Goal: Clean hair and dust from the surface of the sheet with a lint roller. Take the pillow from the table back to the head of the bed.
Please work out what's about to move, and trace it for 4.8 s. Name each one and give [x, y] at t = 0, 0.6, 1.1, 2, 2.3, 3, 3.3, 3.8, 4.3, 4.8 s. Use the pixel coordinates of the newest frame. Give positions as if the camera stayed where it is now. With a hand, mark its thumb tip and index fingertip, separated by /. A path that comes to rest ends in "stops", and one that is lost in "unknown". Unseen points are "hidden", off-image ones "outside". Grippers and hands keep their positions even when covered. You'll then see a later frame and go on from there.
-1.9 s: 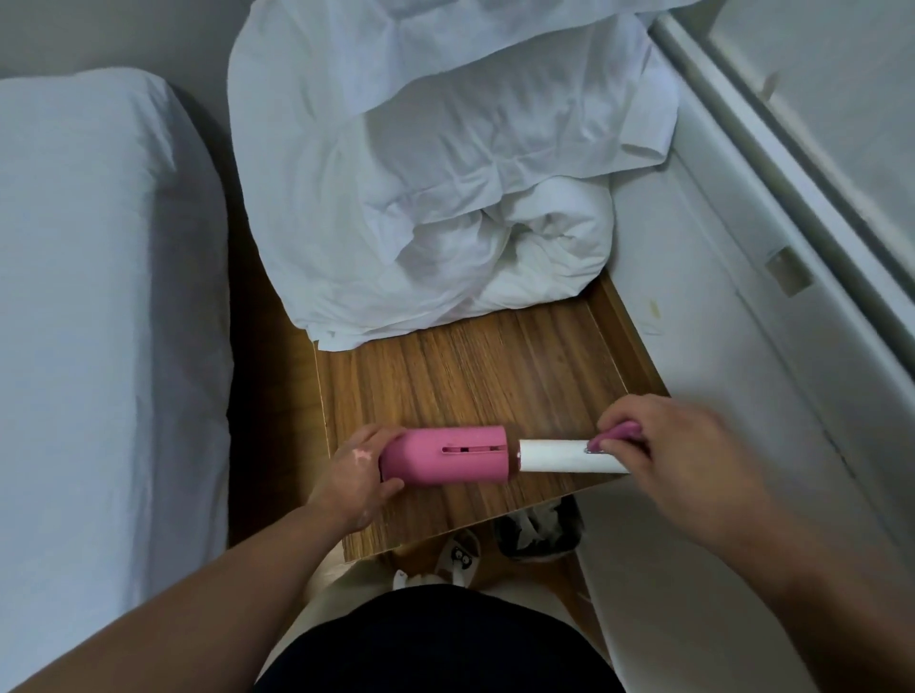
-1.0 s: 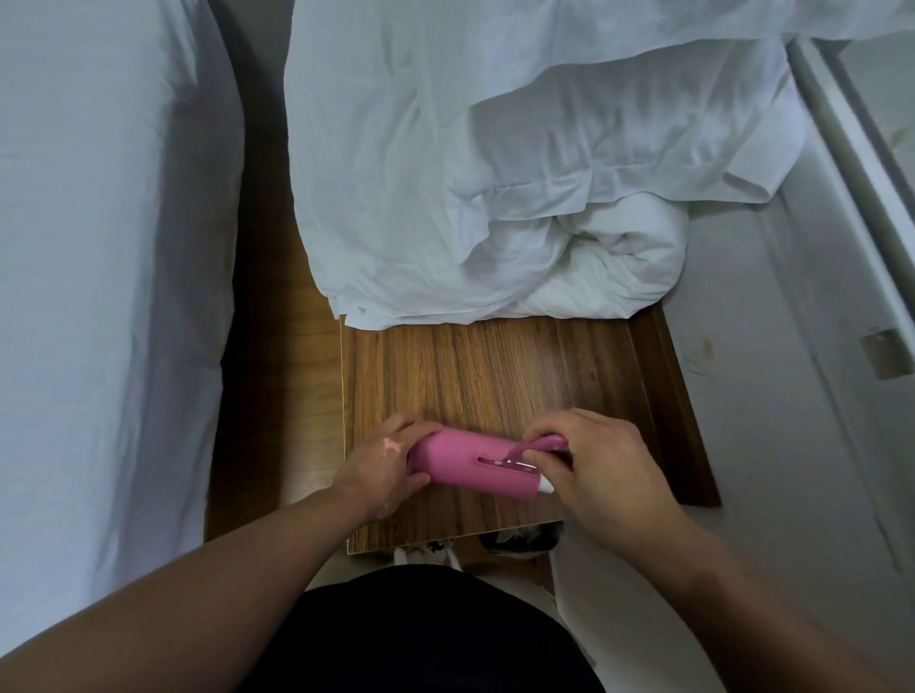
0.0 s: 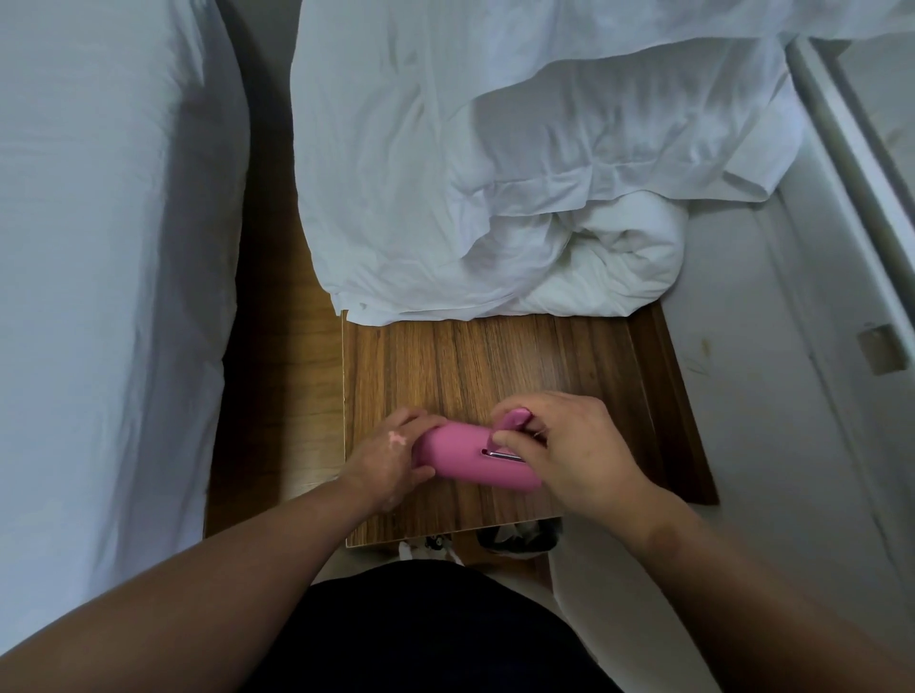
lint roller with pink handle: [505, 433] [504, 445] [496, 450] hidden hidden hidden hidden hidden hidden hidden
white pillow: [586, 26] [586, 26] [586, 26] [586, 26] outside outside outside outside outside outside
left hand: [435, 472]/[444, 413] [435, 469]/[446, 416] [408, 444]/[423, 391] outside outside outside outside outside outside outside
right hand: [495, 439]/[488, 414] [547, 460]/[541, 465] [570, 465]/[568, 459] outside outside unknown

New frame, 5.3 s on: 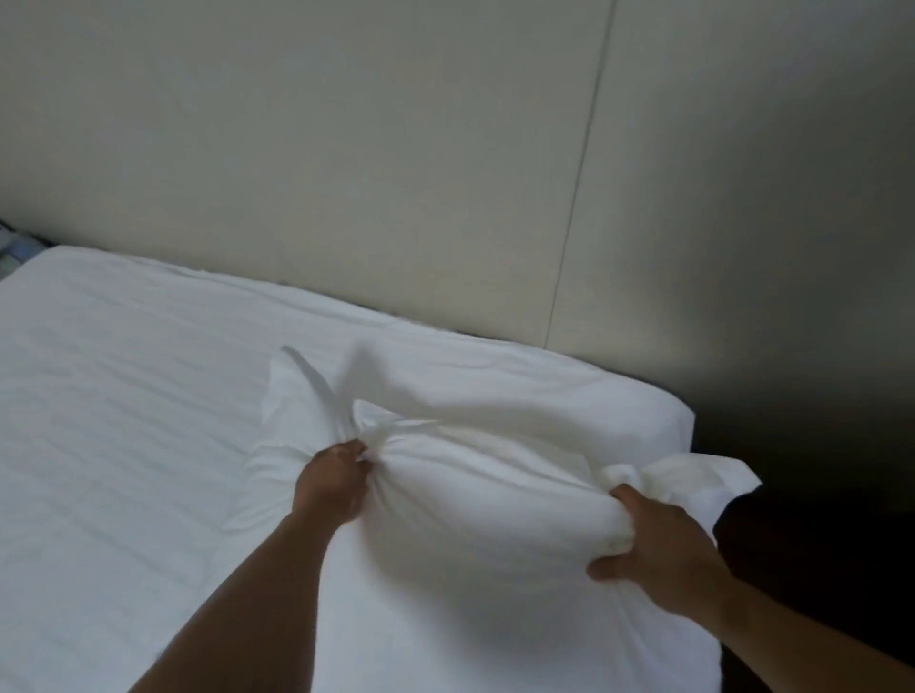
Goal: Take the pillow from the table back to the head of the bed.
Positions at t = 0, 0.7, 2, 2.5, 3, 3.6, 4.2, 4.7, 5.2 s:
white pillow: [486, 522] [523, 336] [538, 337] [378, 551] stops
left hand: [368, 458]/[368, 456] [395, 297]/[401, 253] [459, 335]/[433, 280] outside unknown
right hand: [581, 566]/[602, 490] [612, 354]/[641, 304] [657, 355]/[670, 287] unknown

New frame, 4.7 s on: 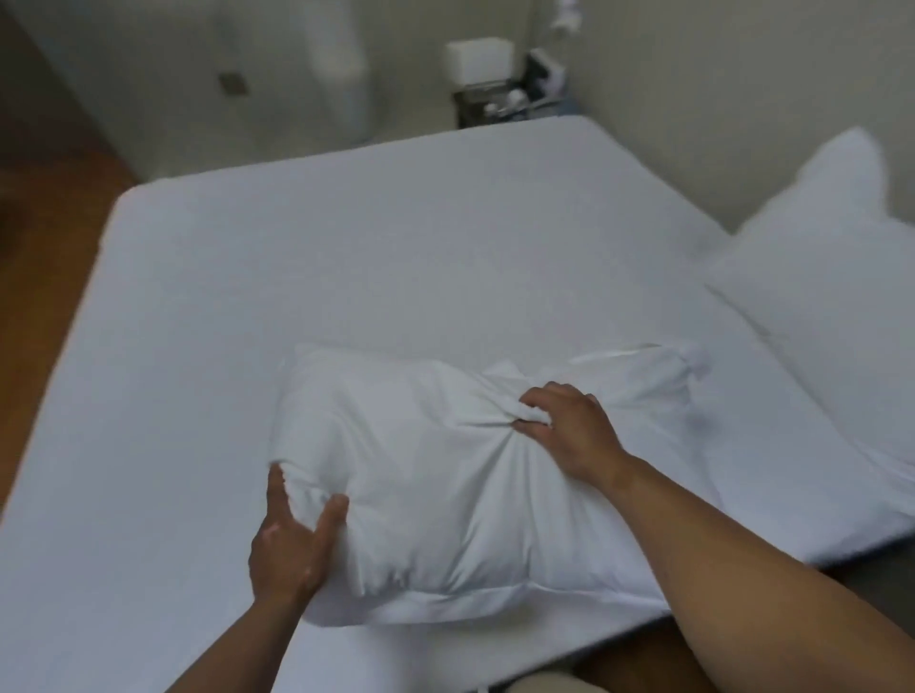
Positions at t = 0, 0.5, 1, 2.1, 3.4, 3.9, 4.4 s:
white pillow: [479, 479] [448, 486] [447, 475] outside outside outside outside
left hand: [345, 490]/[277, 464] [325, 530]/[262, 518] [332, 507]/[272, 504] unknown
right hand: [513, 422]/[518, 411] [548, 443]/[570, 408] [529, 426]/[539, 408] outside outside outside outside

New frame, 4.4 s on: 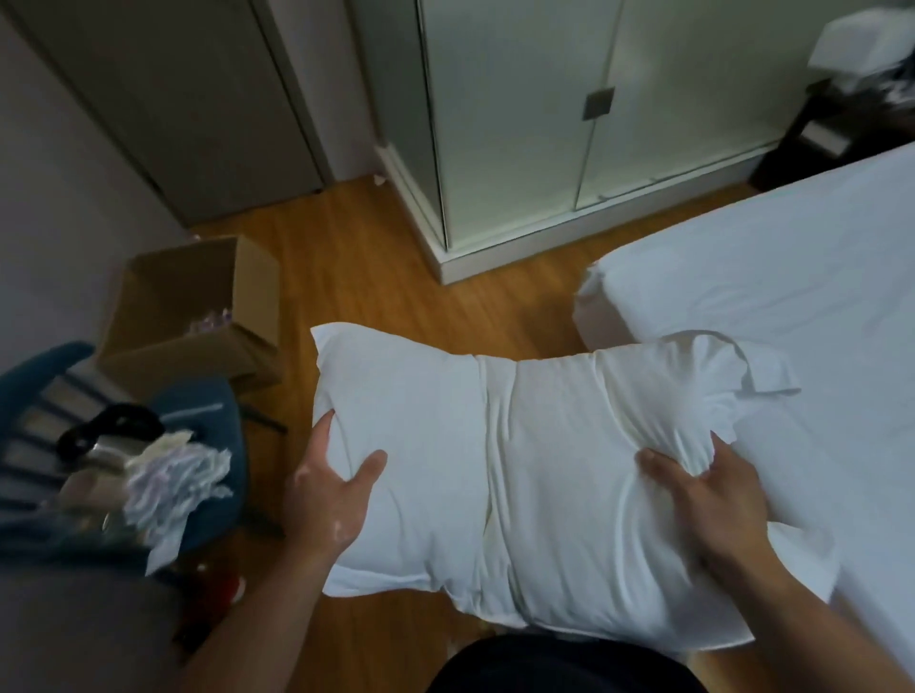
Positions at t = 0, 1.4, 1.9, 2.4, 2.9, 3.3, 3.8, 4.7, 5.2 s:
white pillow: [529, 486] [669, 37] outside outside outside outside outside outside outside
left hand: [382, 445]/[334, 409] [629, 47]/[621, 37] [765, 11]/[766, 2] outside outside outside outside outside outside
right hand: [645, 453]/[661, 447] [732, 64]/[742, 67] [837, 35]/[847, 39] outside outside outside outside outside outside

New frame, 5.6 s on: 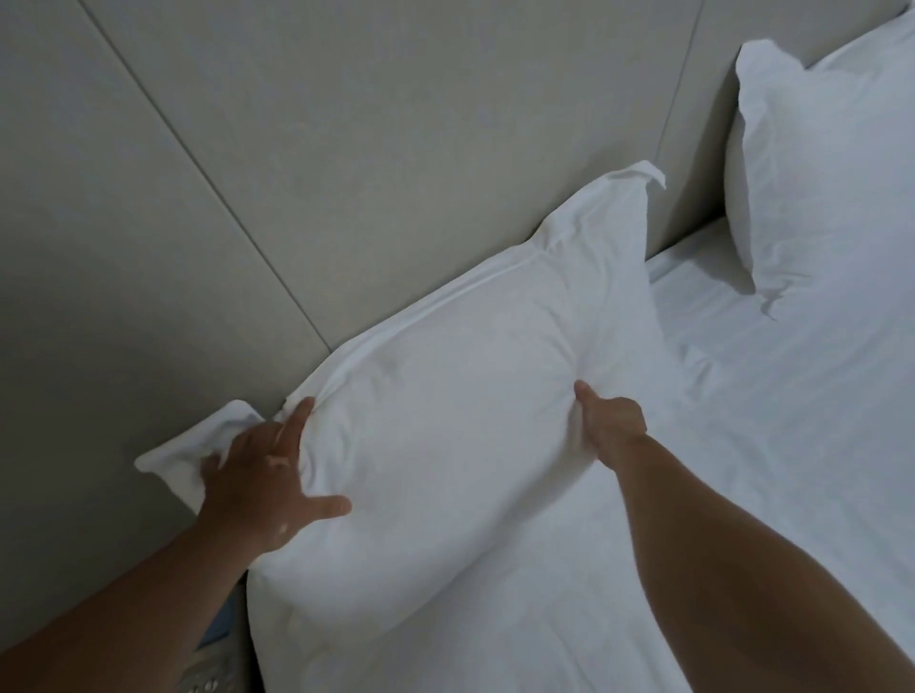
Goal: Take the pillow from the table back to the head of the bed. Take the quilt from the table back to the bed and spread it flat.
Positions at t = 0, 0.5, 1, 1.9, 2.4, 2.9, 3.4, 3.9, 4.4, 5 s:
white pillow: [443, 421] [444, 417] [439, 450] [439, 450] hidden hidden hidden hidden hidden hidden
left hand: [359, 500]/[299, 390] [348, 473]/[299, 368] [307, 634]/[272, 546] unknown
right hand: [574, 381]/[603, 414] [573, 410]/[621, 394] outside unknown

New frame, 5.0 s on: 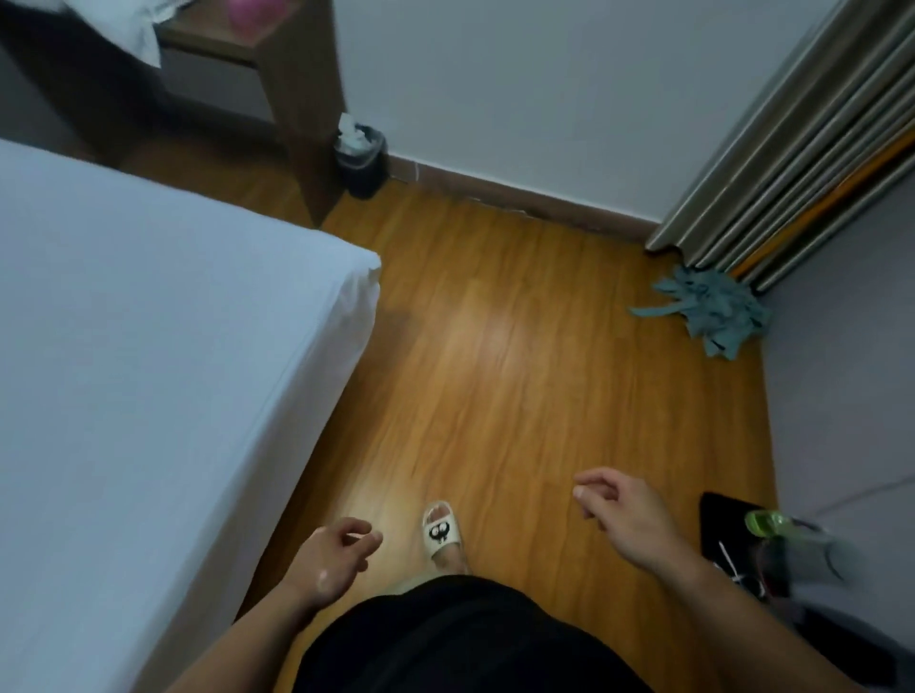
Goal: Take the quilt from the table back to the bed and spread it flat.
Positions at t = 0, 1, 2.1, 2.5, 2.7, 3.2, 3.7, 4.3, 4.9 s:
white quilt: [107, 17] [107, 17] [107, 17] [107, 17] [107, 17] [137, 11] [144, 11] outside outside
left hand: [378, 529]/[372, 531] [365, 138]/[364, 149] [145, 59]/[149, 69] outside/[14, 1] outside outside outside outside outside
right hand: [575, 489]/[572, 486] [447, 70]/[444, 73] outside outside outside outside outside outside outside

